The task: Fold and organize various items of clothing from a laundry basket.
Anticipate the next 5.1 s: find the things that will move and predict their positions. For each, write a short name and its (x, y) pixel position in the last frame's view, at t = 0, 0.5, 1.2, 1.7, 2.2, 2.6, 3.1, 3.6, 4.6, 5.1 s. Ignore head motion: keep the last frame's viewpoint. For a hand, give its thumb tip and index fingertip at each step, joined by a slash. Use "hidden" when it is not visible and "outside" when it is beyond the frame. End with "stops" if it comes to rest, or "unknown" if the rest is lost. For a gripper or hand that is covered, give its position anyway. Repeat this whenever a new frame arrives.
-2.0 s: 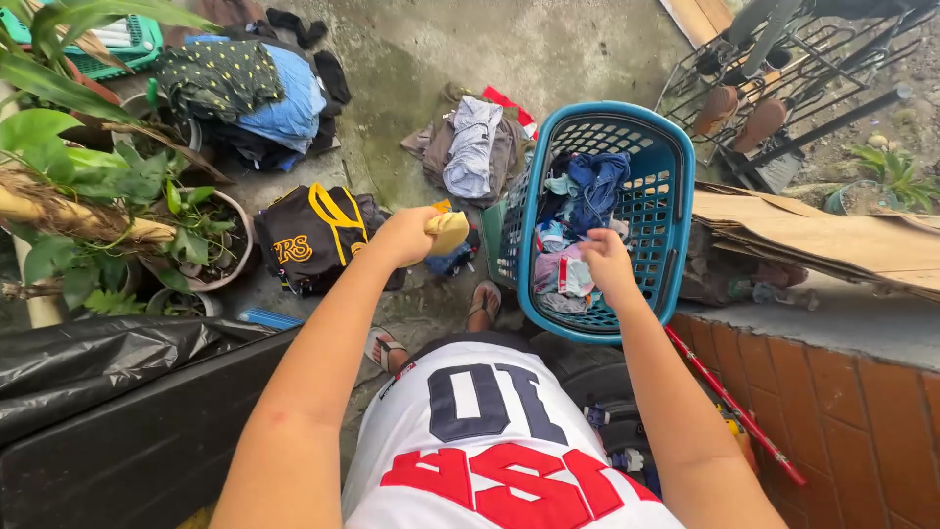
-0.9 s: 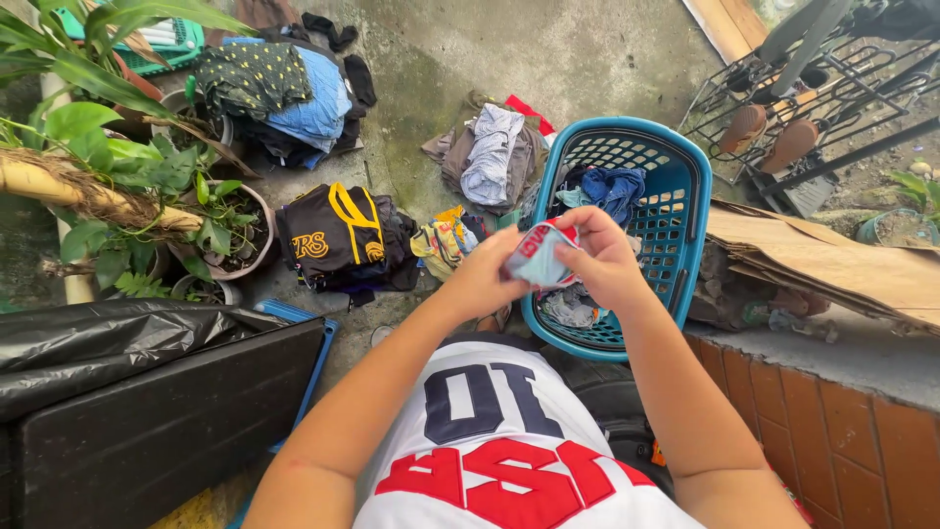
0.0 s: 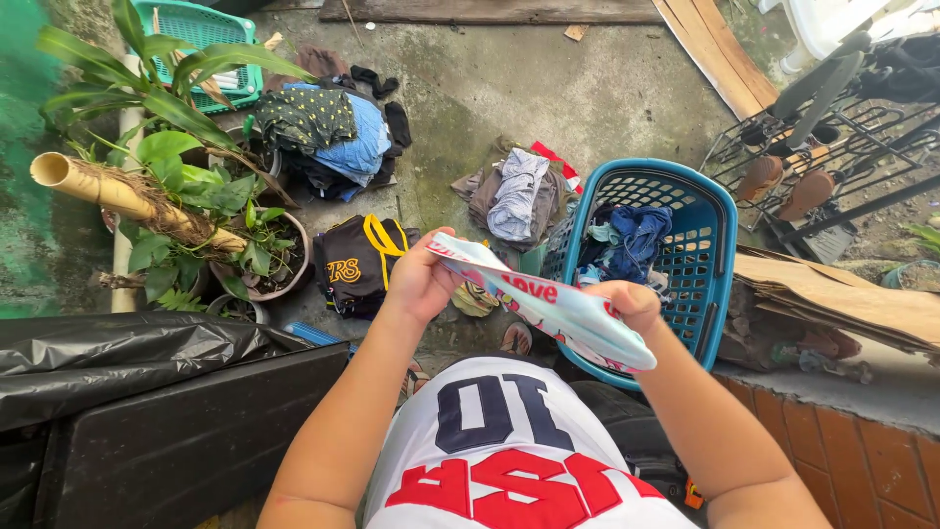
light blue printed underwear with red waistband: (540, 301) (513, 280) (501, 270) (514, 259) (500, 284) (516, 310) (491, 309) (488, 272) stops
blue tank top with red trim: (592, 266) (592, 266) (592, 266) (592, 266) (592, 266) (592, 266) (592, 266) (589, 275) (607, 273) (470, 241)
left hand: (443, 244)/(448, 232) (426, 343)/(426, 330) (427, 291)/(423, 282) (405, 262)/(407, 246) (496, 257)/(501, 245) (497, 312)/(489, 300) (489, 286)/(484, 268) (459, 334)/(455, 316) (575, 262)/(587, 240) (457, 204)/(468, 179)
right hand: (639, 285)/(606, 323) (612, 303)/(591, 276) (585, 312)/(590, 305) (611, 270)/(612, 260) (511, 264)/(523, 240) (510, 306)/(510, 261) (522, 327)/(523, 308) (581, 290)/(591, 268) (650, 269)/(634, 215) (513, 296)/(522, 243)

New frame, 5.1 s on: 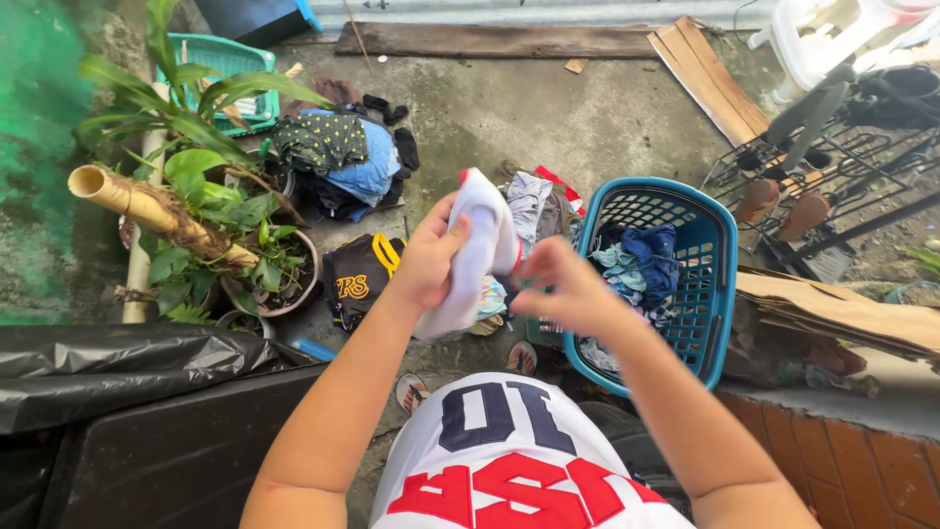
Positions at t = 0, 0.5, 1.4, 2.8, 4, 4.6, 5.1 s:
blue tank top with red trim: (477, 253) (496, 282) (516, 331) (470, 308) (485, 298) (500, 263) (484, 286)
left hand: (466, 218)/(476, 195) (503, 336)/(509, 287) (488, 288)/(492, 273) (390, 264)/(462, 249) (464, 289)/(457, 274) (442, 252)/(450, 245) (400, 272)/(399, 240)
right hand: (518, 306)/(527, 256) (511, 252)/(484, 260) (499, 323)/(477, 275) (525, 270)/(501, 255) (493, 259)/(472, 260) (565, 242)/(556, 243) (569, 245)/(577, 243)

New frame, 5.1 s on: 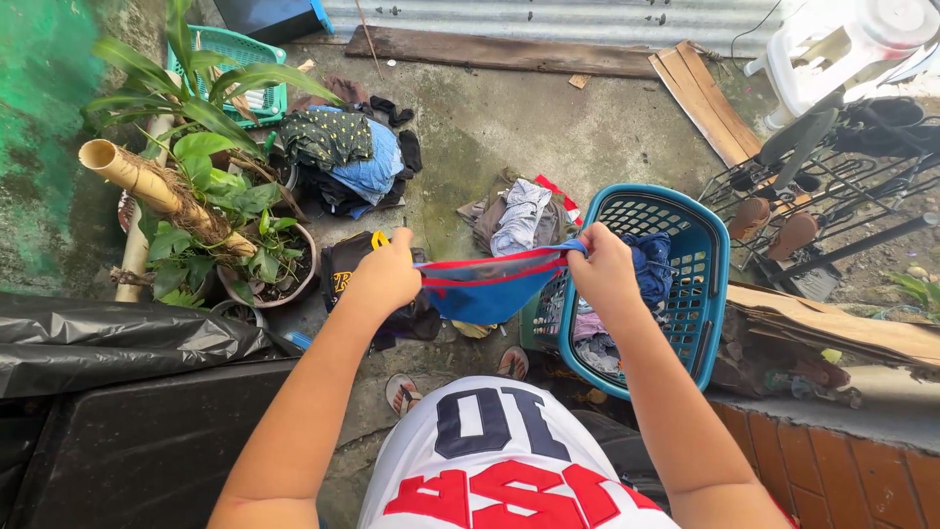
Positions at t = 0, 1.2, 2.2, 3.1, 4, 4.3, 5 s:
blue tank top with red trim: (491, 284) (520, 233) (477, 236) (479, 219) (506, 306) (501, 282) (501, 282)
left hand: (407, 267)/(408, 236) (320, 163)/(355, 162) (388, 222)/(388, 213) (456, 238)/(417, 180) (495, 318)/(489, 284) (466, 321)/(443, 305) (514, 309)/(507, 298)
right hand: (574, 249)/(582, 247) (630, 147)/(572, 148) (583, 236)/(582, 217) (510, 244)/(522, 188) (525, 316)/(537, 285) (602, 300)/(608, 294) (586, 291)/(586, 283)

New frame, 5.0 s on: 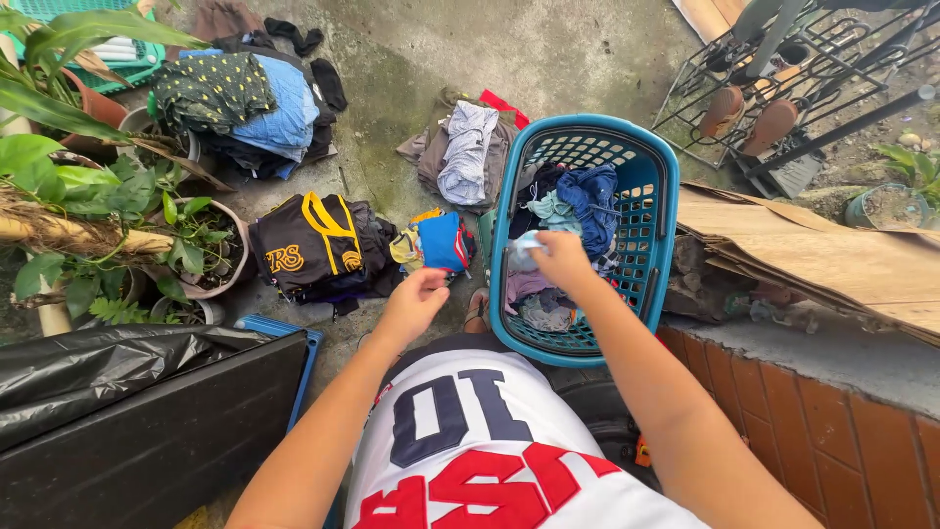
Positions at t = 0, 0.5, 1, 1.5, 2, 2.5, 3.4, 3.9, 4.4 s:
light blue printed top with white trim: (524, 250) (502, 303) (405, 330) (389, 278) (330, 317) (424, 325) (433, 314) (378, 301) (378, 275)
left hand: (445, 294)/(440, 278) (485, 274)/(502, 252) (364, 313)/(390, 257) (367, 291)/(351, 273) (315, 242)/(321, 252) (416, 362)/(395, 300) (395, 325)/(408, 315) (351, 249)/(352, 238) (356, 254)/(335, 238)
right hand: (531, 252)/(531, 241) (527, 303)/(512, 264) (506, 350)/(450, 275) (447, 221)/(457, 214) (384, 376)/(362, 313) (440, 224)/(453, 224) (483, 212)/(477, 219) (430, 368)/(407, 350) (436, 273)/(429, 234)

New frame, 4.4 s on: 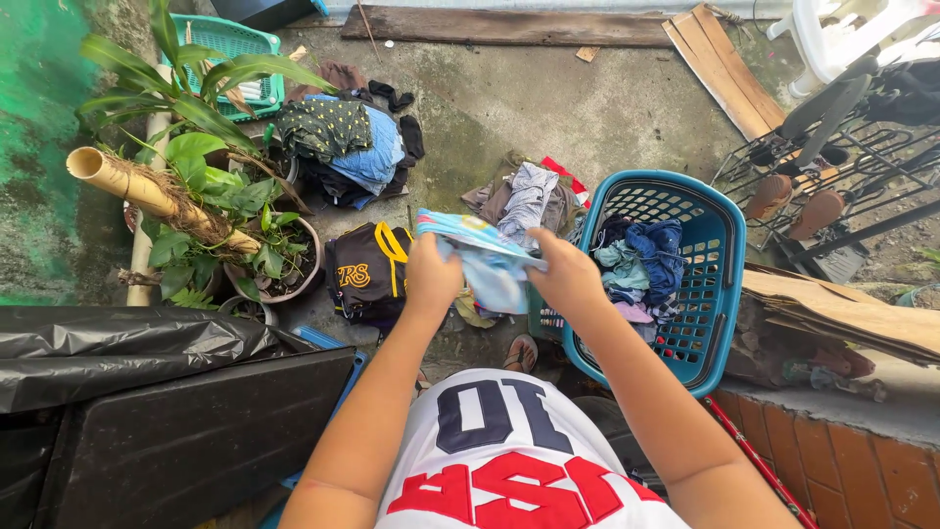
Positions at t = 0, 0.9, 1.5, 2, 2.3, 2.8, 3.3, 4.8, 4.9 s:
light blue printed top with white trim: (485, 259) (487, 261) (522, 293) (493, 264) (494, 261) (493, 267) (510, 272) (521, 256) (518, 243)
left hand: (453, 251)/(438, 235) (435, 262)/(447, 251) (507, 281)/(506, 300) (398, 221)/(424, 236) (406, 229)/(429, 248) (425, 244)/(433, 243) (430, 263)/(435, 255) (432, 252)/(425, 240) (425, 237)/(424, 237)
right hand: (528, 268)/(531, 231) (553, 255)/(537, 238) (509, 282)/(496, 234) (571, 277)/(562, 242) (570, 232)/(558, 224) (582, 231)/(571, 223) (604, 248)/(593, 239) (636, 229)/(629, 219) (640, 219)/(628, 220)

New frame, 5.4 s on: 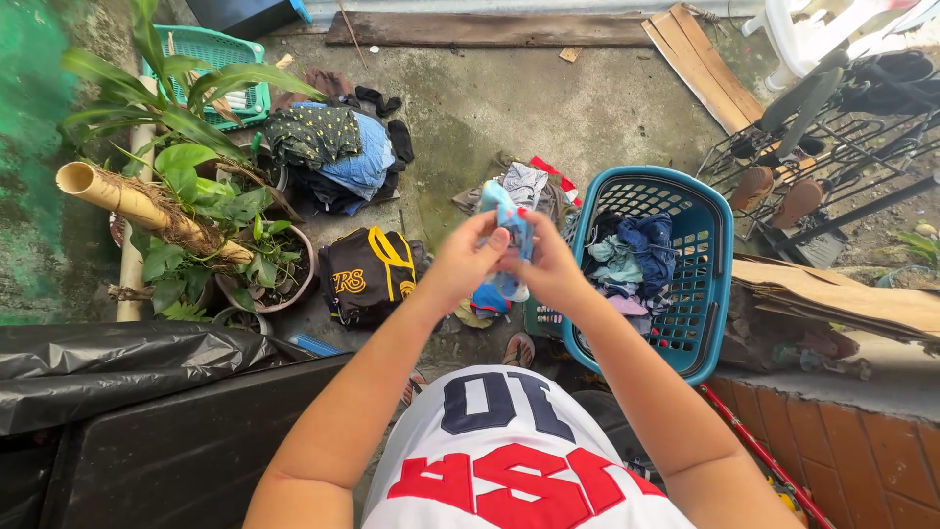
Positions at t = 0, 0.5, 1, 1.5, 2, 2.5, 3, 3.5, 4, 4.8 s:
light blue printed top with white trim: (508, 238) (508, 269) (498, 276) (498, 276) (498, 276) hidden hidden hidden hidden hidden
pale patterned underwear with navy trim: hidden hidden (618, 276) (618, 276) (618, 268) (586, 261) (528, 271) (492, 285) (484, 308) (497, 283)
left hand: (499, 229)/(511, 216) (496, 278)/(501, 264) (481, 307)/(456, 277) (495, 317)/(492, 308) (555, 284)/(550, 260) (570, 241)/(574, 236) (517, 287)/(501, 229) (448, 237)/(490, 243) (456, 316)/(472, 310) (463, 319)/(453, 304)
right hand: (499, 272)/(511, 217) (529, 261)/(521, 249) (556, 280)/(572, 250) (607, 311)/(607, 294) (664, 233)/(673, 221) (606, 254)/(602, 222) (553, 253)/(536, 241) (525, 270)/(503, 268) (544, 346)/(542, 340) (553, 309)/(556, 299)

